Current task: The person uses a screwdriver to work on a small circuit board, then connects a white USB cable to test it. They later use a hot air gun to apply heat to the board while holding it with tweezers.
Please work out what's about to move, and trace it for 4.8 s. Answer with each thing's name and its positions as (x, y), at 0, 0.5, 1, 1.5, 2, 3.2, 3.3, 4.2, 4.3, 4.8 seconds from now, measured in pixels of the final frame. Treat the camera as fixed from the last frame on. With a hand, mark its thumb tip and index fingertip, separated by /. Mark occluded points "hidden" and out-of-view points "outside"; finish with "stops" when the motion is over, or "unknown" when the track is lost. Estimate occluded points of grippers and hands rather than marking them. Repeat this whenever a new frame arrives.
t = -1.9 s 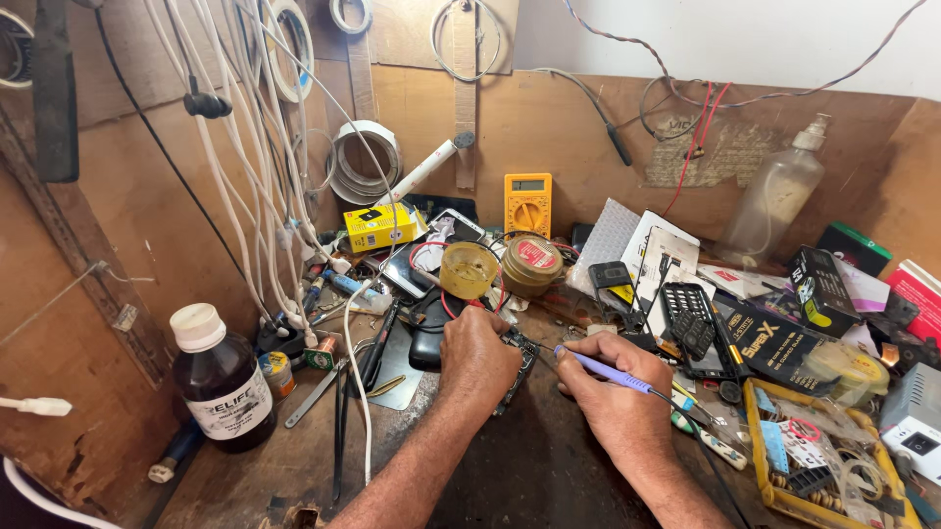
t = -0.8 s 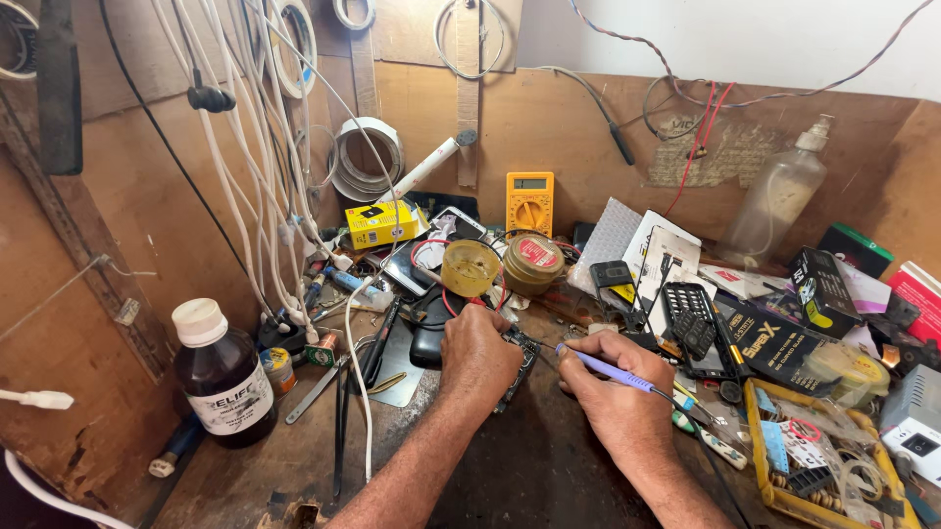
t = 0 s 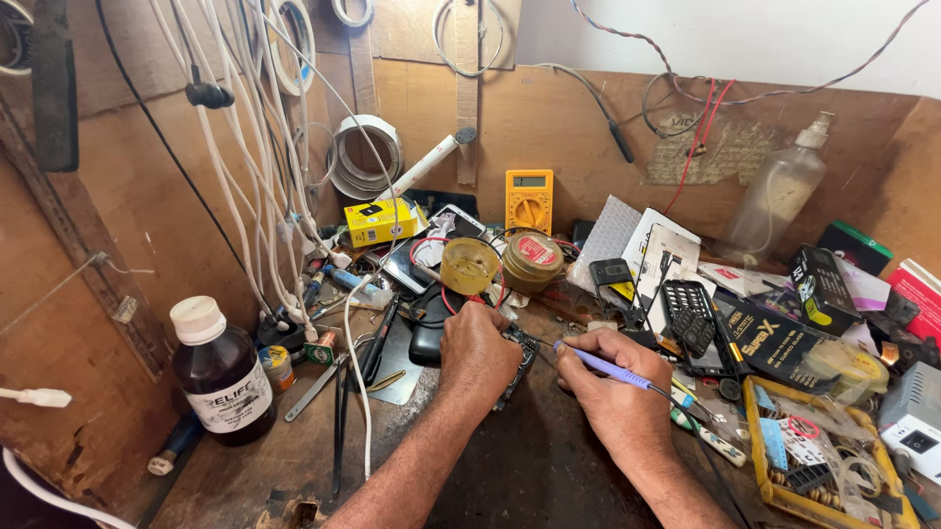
purple soldering iron: (604, 367) (603, 368) (654, 346) outside outside outside outside hidden hidden hidden
small blue circuit board: (516, 369) (515, 369) (516, 373) (535, 361) hidden (530, 370) (530, 370) (530, 370) (530, 370) (539, 370)
left hand: (508, 348)/(507, 325) (507, 348)/(504, 326) (512, 350)/(501, 335) (520, 338)/(503, 318) (586, 332)/(560, 271) (877, 477)/(863, 431) (864, 471)/(852, 431) (747, 394)/(731, 373) (651, 376)/(650, 346) (498, 387)/(499, 345)
right hand: (560, 352)/(561, 351) (560, 352)/(561, 353) (620, 323)/(619, 320) outside outside outside outside (833, 382)/(815, 414) (779, 376)/(759, 410) (524, 390)/(557, 346)

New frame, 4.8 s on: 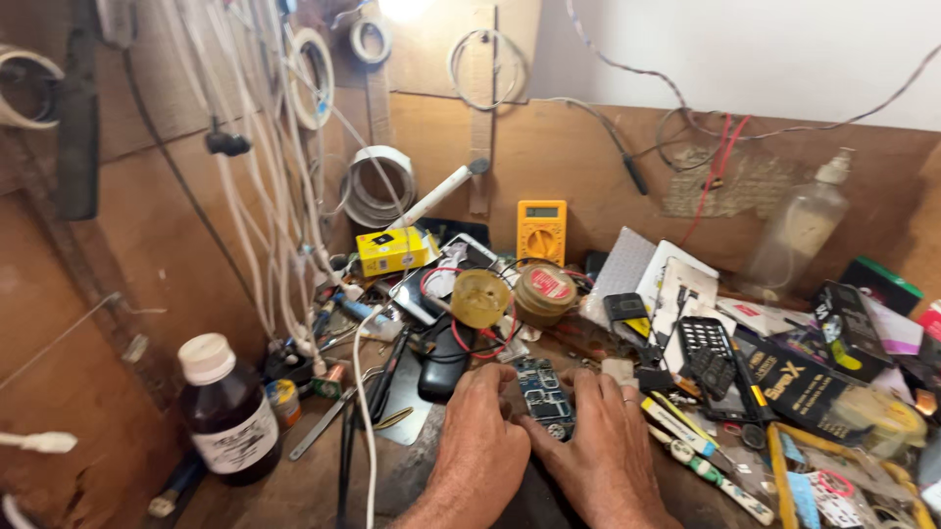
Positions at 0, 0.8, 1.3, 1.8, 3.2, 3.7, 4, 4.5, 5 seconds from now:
left hand: (504, 417)/(505, 373) (252, 446)/(273, 400) outside outside outside outside outside outside unknown
right hand: (530, 420)/(563, 376) (436, 347)/(438, 281) outside outside outside outside outside outside unknown

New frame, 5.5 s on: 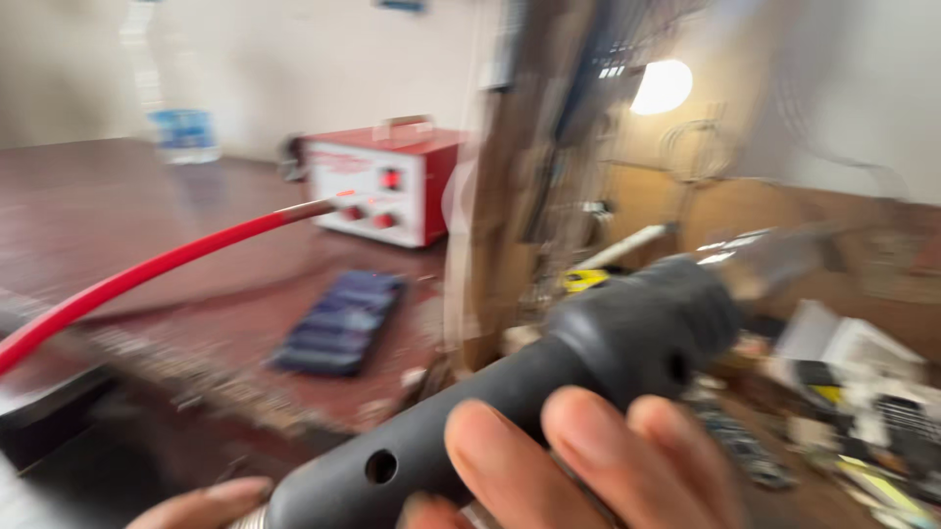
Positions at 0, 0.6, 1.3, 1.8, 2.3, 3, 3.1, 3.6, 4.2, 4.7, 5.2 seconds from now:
hot air gun with red hose: (515, 404) (839, 392) (864, 315) (723, 273) (720, 308) (748, 338) (751, 334) (756, 325) (749, 333) (747, 340) (744, 342)
black tweezers with gold tips: hidden hidden hidden hidden hidden hidden hidden hidden (833, 466) (808, 424) (821, 446)
left hand: (392, 453)/(384, 384) (660, 434)/(637, 351) (842, 319)/(831, 298) (714, 248)/(711, 250) (713, 267)/(715, 269) (749, 299)/(748, 303) (751, 296)/(749, 299) (763, 300)/(758, 298) (764, 304)/(759, 306) (763, 312)/(760, 321) (757, 312)/(753, 322)
right hand: (467, 496)/(466, 467) (784, 409)/(828, 347) (876, 380)/(935, 323) (740, 478)/(743, 443) (857, 469)/(859, 436) outside outside outside (876, 487)/(859, 491) (834, 446)/(824, 446) (845, 467)/(837, 452)

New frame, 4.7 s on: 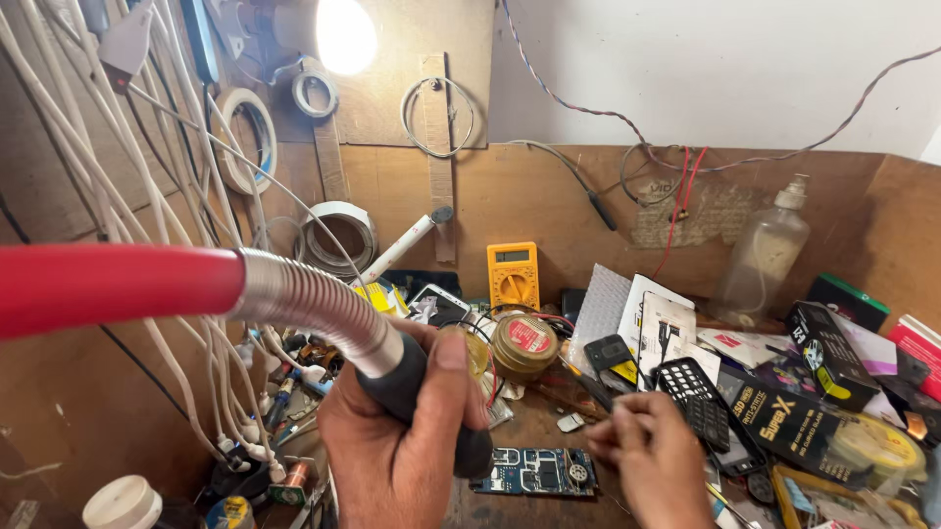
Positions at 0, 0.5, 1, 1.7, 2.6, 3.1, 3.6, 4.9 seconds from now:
hot air gun with red hose: (422, 403) (427, 402) (442, 403) (450, 383) (462, 373) (499, 356) (497, 351) (542, 345)
black tweezers with gold tips: (601, 394) (613, 418) (590, 429) (589, 498) (592, 499) (580, 490) (587, 491) (626, 458)
left hand: (452, 344)/(456, 354) (450, 343)/(454, 355) (458, 340)/(462, 350) (479, 327)/(482, 349) (490, 315)/(490, 343) (538, 305)/(535, 337) (534, 300)/(532, 333) (578, 304)/(575, 352)
right hand: (624, 412)/(619, 412) (634, 436)/(628, 418) (606, 444)/(605, 433) (606, 523)/(610, 499) (609, 500)/(622, 496) (605, 497)/(618, 479) (600, 481)/(611, 468) (650, 475)/(653, 480)

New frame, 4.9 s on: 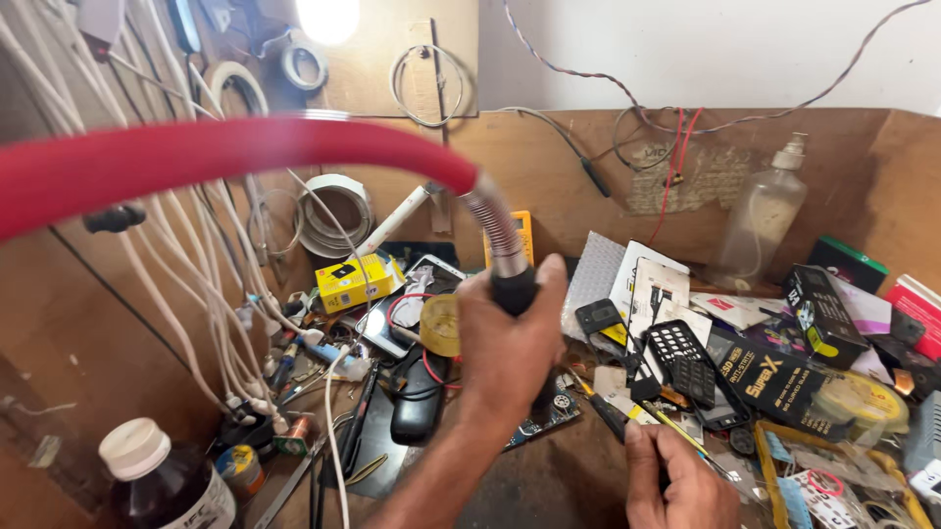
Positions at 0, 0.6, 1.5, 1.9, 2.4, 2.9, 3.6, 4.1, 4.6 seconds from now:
small blue circuit board: (541, 416) (541, 416) (508, 400) (522, 399) stops
hot air gun with red hose: (518, 301) (496, 287) (467, 284) (491, 271) (516, 258) (500, 249) (512, 265) (496, 250) (449, 273)
black tweezers with gold tips: (609, 414) (609, 427) (586, 392) (575, 376) (589, 375) (597, 386) (594, 385) (595, 388) (585, 387)
left hand: (551, 261)/(549, 307) (533, 240)/(533, 286) (505, 238)/(503, 287) (529, 228)/(524, 279) (545, 227)/(545, 269) (530, 215)/(530, 263) (540, 230)/(542, 275) (529, 215)/(532, 261) (489, 237)/(490, 282)
right hand: (631, 430)/(635, 434) (632, 443)/(656, 456) (522, 418)/(534, 366) (588, 376)/(573, 357) (592, 381)/(583, 359) (593, 382)/(586, 363) (591, 384)/(584, 366) stops

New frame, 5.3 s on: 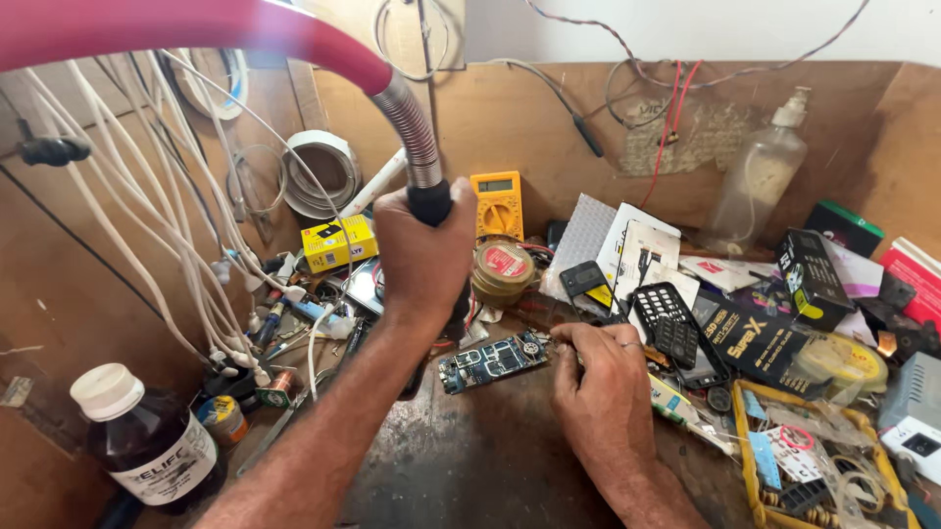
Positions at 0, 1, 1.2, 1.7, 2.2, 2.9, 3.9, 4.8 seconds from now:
hot air gun with red hose: (434, 220) (461, 218) (469, 229) (492, 226) (484, 218) (492, 234) (446, 232) (474, 236)
left hand: (473, 183)/(476, 224) (494, 187)/(486, 230) (504, 197)/(504, 245) (518, 193)/(517, 236) (517, 184)/(518, 224) (516, 200)/(515, 240) (478, 192)/(483, 235) (502, 205)/(503, 243)

